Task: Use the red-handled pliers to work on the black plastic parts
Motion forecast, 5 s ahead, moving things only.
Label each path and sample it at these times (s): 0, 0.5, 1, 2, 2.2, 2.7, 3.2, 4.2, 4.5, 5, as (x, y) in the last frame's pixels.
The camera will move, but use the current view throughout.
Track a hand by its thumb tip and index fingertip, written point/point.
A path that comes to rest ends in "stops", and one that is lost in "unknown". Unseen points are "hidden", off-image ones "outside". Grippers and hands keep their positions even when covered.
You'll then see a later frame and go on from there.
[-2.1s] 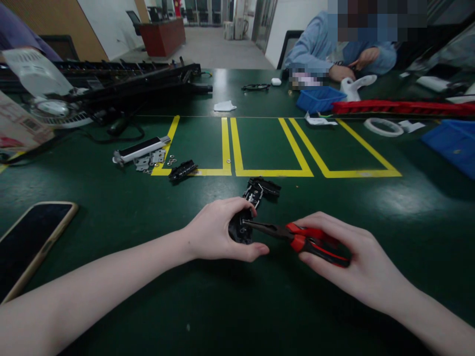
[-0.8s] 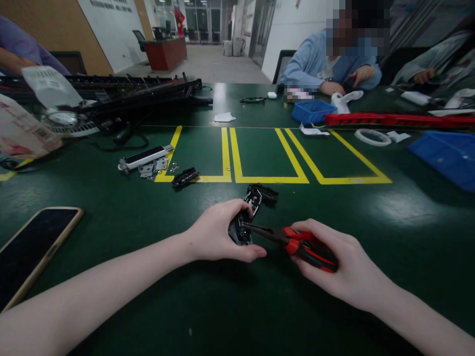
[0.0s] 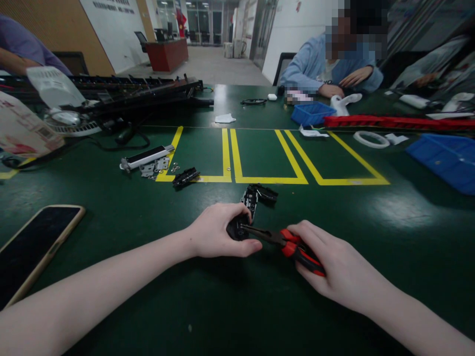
left hand: (260, 244)/(249, 228) (259, 243)/(250, 221) (260, 247)/(251, 217) (258, 241)/(249, 225) (257, 242)/(250, 226) (258, 247)/(250, 227) (259, 250)/(249, 230) (263, 257)/(254, 219) (262, 257)/(252, 228) (263, 259)/(254, 220)
right hand: (297, 258)/(282, 234) (294, 257)/(281, 233) (295, 257)/(281, 233) (295, 250)/(284, 227) (295, 249)/(286, 224) (296, 249)/(286, 224) (296, 248)/(287, 226) (294, 255)/(282, 234) (299, 252)/(288, 230) (298, 253)/(285, 232)

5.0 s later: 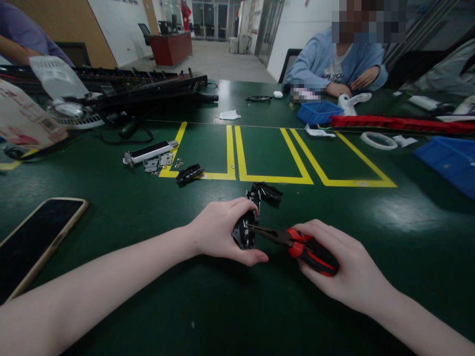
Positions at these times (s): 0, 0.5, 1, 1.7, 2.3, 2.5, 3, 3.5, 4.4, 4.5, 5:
left hand: (268, 259)/(258, 219) (267, 258)/(256, 221) (266, 262)/(257, 229) (266, 263)/(256, 228) (268, 259)/(259, 217) (267, 256)/(261, 216) (266, 249)/(261, 213) (265, 249)/(260, 219) (265, 252)/(261, 224) stops
right hand: (302, 254)/(290, 232) (298, 256)/(285, 236) (306, 254)/(296, 229) (305, 251)/(295, 228) (301, 257)/(287, 235) (299, 254)/(286, 231) (306, 248)/(295, 221) stops

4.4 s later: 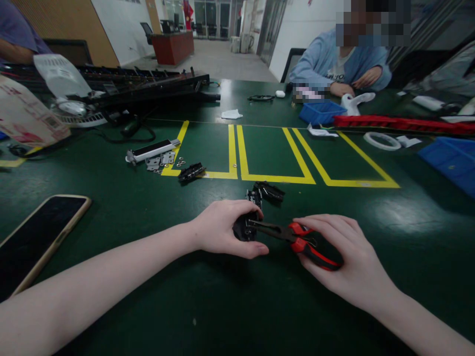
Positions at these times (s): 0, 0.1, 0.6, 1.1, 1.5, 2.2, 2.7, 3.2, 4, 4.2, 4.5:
left hand: (267, 251)/(262, 223) (267, 251)/(262, 224) (267, 251)/(263, 222) (266, 248)/(262, 225) (265, 248)/(261, 227) (269, 255)/(265, 211) (267, 250)/(260, 223) (267, 252)/(261, 223) (270, 254)/(259, 217) (269, 254)/(259, 218) (270, 253)/(262, 209)
right hand: (304, 247)/(294, 223) (304, 247)/(296, 222) (306, 246)/(297, 223) (306, 248)/(296, 221) (308, 247)/(298, 221) (304, 257)/(293, 232) (304, 257)/(291, 234) (308, 254)/(298, 230) (302, 256)/(290, 235) (304, 256)/(292, 231) (307, 251)/(292, 220)

